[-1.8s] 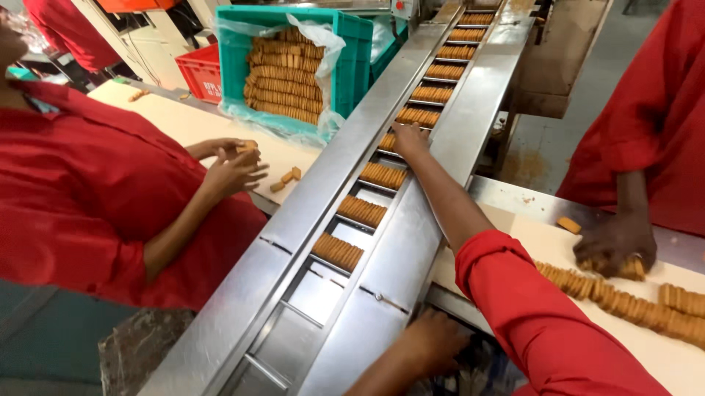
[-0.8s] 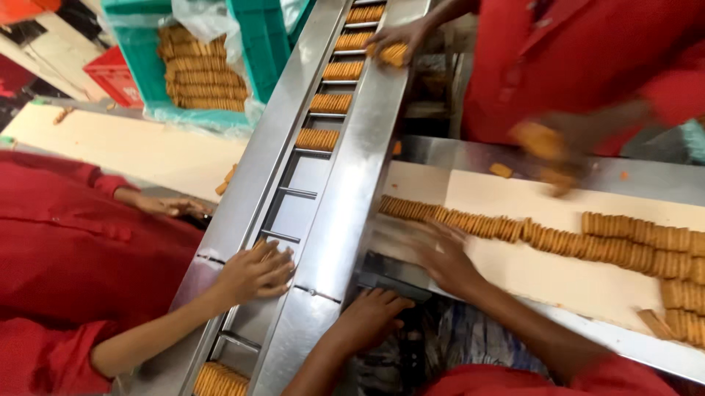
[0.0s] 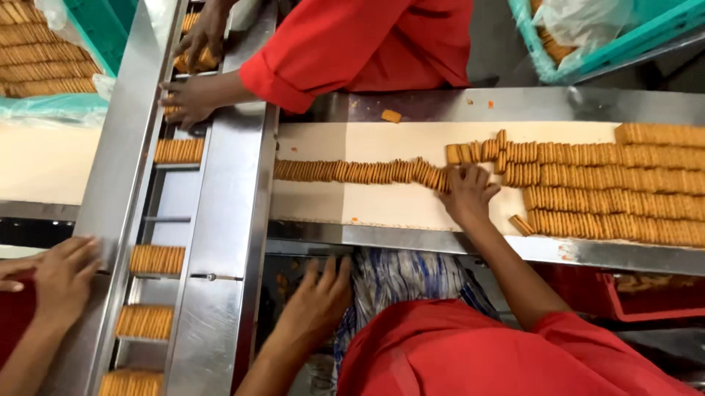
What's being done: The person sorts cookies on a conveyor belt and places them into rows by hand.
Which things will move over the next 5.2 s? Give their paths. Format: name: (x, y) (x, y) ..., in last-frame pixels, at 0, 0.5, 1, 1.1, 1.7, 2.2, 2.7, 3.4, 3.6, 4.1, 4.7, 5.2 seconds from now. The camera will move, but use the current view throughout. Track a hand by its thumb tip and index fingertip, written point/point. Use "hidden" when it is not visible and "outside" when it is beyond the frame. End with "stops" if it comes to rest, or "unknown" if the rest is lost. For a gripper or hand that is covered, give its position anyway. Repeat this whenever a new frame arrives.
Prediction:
stack of golden cookies: (463, 179) (379, 159) (139, 296) (157, 291) hidden hidden hidden hidden hidden hidden hidden hidden
stack of golden cookies: hidden hidden (391, 171) (391, 171) (391, 171) (392, 175) (208, 190) hidden hidden hidden hidden hidden
stack of golden cookies: (300, 171) (300, 171) (300, 171) (300, 171) (300, 171) (300, 171) hidden hidden hidden (318, 133) (176, 148) hidden
left hand: (338, 312)/(347, 284) (344, 327)/(344, 313) (335, 340)/(338, 326) (336, 343)/(339, 328) (335, 348)/(338, 313) (328, 334)/(329, 308) (337, 340)/(339, 316) (353, 310)/(350, 300) (347, 299)/(348, 290) (340, 311)/(344, 292) (328, 313)/(332, 290) (334, 294)/(339, 274)
right hand: (438, 199)/(447, 173) (354, 216)/(347, 181) (132, 328)/(99, 314) (168, 304)/(134, 297) (395, 190)/(406, 150) (372, 192)/(375, 166) (233, 203)/(211, 177) (287, 188)/(284, 165) (287, 207)/(281, 186) (308, 145)/(308, 119) (182, 144)/(161, 133) (401, 257)/(387, 250)

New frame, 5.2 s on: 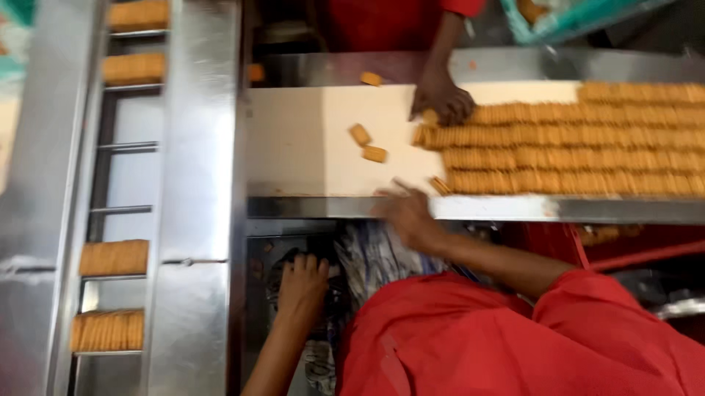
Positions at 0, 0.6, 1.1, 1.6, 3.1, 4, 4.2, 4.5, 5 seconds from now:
row of golden cookies: (485, 183) (493, 179) (469, 188) (368, 151) hidden hidden hidden hidden hidden
row of golden cookies: hidden hidden hidden hidden (438, 171) (196, 366) outside outside hidden
left hand: (323, 284)/(325, 264) (469, 208)/(465, 174) (461, 202)/(448, 174) (382, 163)/(370, 132) (418, 189)/(410, 158) (232, 348)/(168, 358) outside outside (391, 248)/(390, 227)
right hand: (385, 233)/(370, 228) (486, 199)/(494, 168) (468, 202)/(464, 171) (390, 166)/(388, 129) (454, 184)/(456, 152) (234, 352)/(185, 334) (131, 346)/(99, 325) (163, 237)/(140, 243) (455, 223)/(446, 217)

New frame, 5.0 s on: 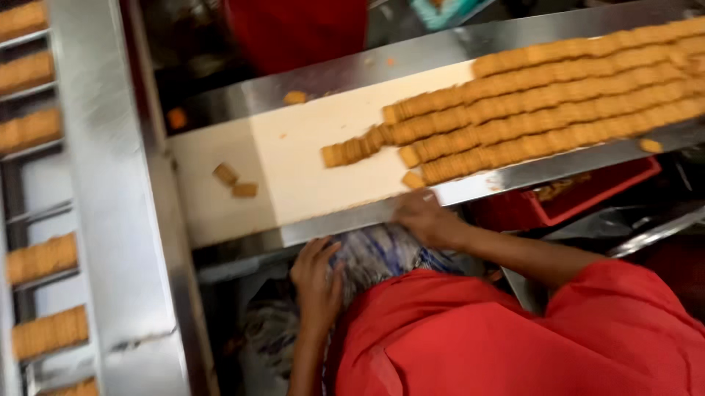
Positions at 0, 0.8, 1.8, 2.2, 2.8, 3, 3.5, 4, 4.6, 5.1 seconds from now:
row of golden cookies: (463, 164) (440, 172) (232, 282) outside outside outside hidden hidden hidden hidden
left hand: (342, 265)/(337, 246) (417, 198)/(415, 165) (271, 279)/(221, 270) outside outside outside (344, 214)/(335, 178) (394, 180)/(383, 151) (389, 185)/(378, 156) (387, 185)/(374, 158)
right hand: (405, 223)/(395, 219) (472, 174)/(462, 149) (262, 292)/(219, 270) outside (72, 292)/(25, 293) (174, 229)/(147, 203) (404, 188)/(409, 153) (418, 178)/(415, 141) (420, 165)/(418, 134) (403, 182)/(397, 150)

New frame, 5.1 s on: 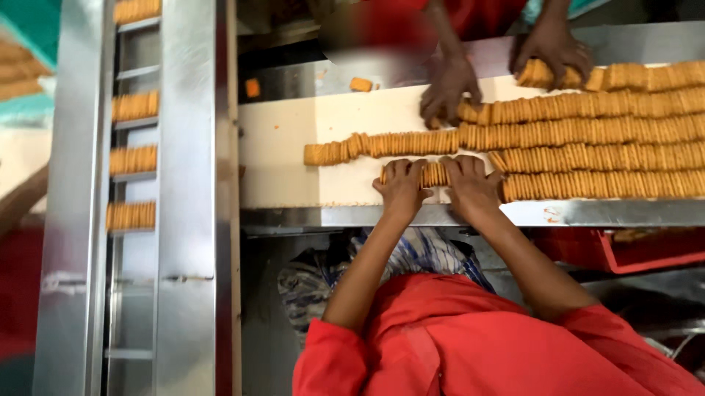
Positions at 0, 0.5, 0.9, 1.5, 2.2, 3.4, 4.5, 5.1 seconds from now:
row of golden cookies: (433, 174) (306, 160) (122, 181) hidden hidden hidden hidden hidden
row of golden cookies: hidden hidden hidden (483, 191) (476, 202) (442, 213) (65, 252) (92, 160)
left hand: (430, 196)/(423, 165) (315, 193)/(282, 164) (131, 255)/(108, 238) (299, 217)/(291, 188) (456, 217)/(459, 186) (442, 215)/(433, 184) (46, 355)/(29, 334) (189, 318)/(190, 297)
right hand: (448, 196)/(449, 162) (306, 199)/(292, 161) (121, 209)/(99, 191) (368, 256)/(340, 250) (502, 221)/(505, 185) (449, 216)/(449, 184) (97, 219)/(63, 218) (103, 143)/(88, 136)

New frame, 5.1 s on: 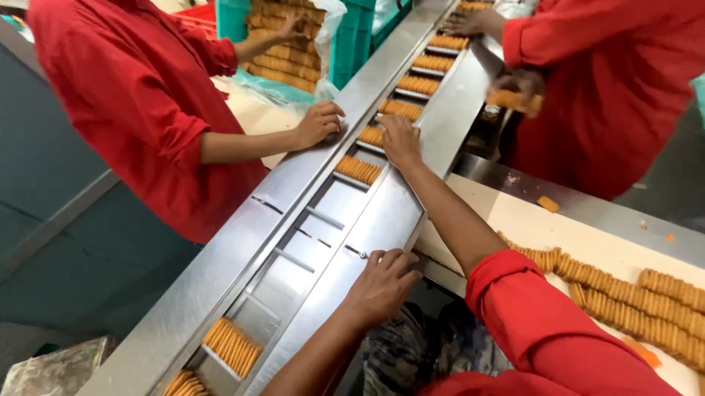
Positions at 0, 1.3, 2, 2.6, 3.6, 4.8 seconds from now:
row of golden cookies: (609, 309) (677, 319) (543, 267) (286, 272) hidden hidden
row of golden cookies: hidden hidden hidden hidden outside (369, 318)
left hand: (403, 290)/(417, 275) (618, 339)/(630, 301) (534, 287)/(522, 250) (252, 394)/(239, 359) (654, 370)/(678, 348) (398, 328)/(363, 302)
right hand: (383, 130)/(377, 120) (642, 342)/(667, 313) (534, 289)/(538, 250) (310, 243)/(293, 227) outside (389, 331)/(364, 295)

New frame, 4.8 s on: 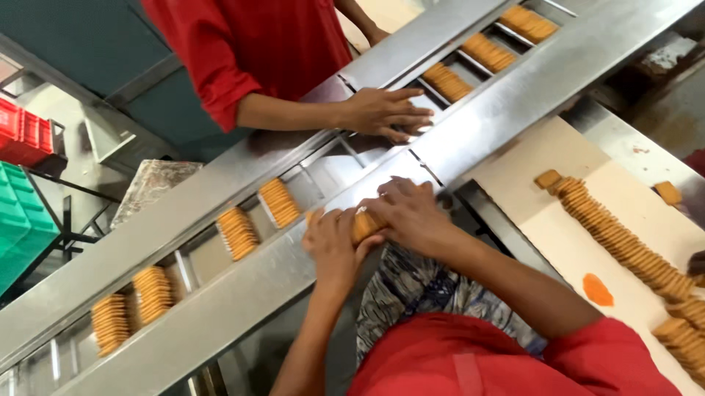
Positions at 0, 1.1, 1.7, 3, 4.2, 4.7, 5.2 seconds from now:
row of golden cookies: outside outside outside (605, 234) hidden hidden hidden
small bunch of golden cookies: hidden hidden hidden hidden (573, 267) (589, 287) (586, 287)
left hand: (385, 238)/(362, 206) (442, 268)/(457, 252) (662, 378)/outside (571, 269)/(598, 239) (401, 172)/(409, 164) (539, 299)/(579, 290) (573, 295)/(591, 283)
right hand: (378, 239)/(366, 202) (513, 306)/(502, 286) outside (633, 327)/(668, 311) (453, 228)/(451, 204) outside outside

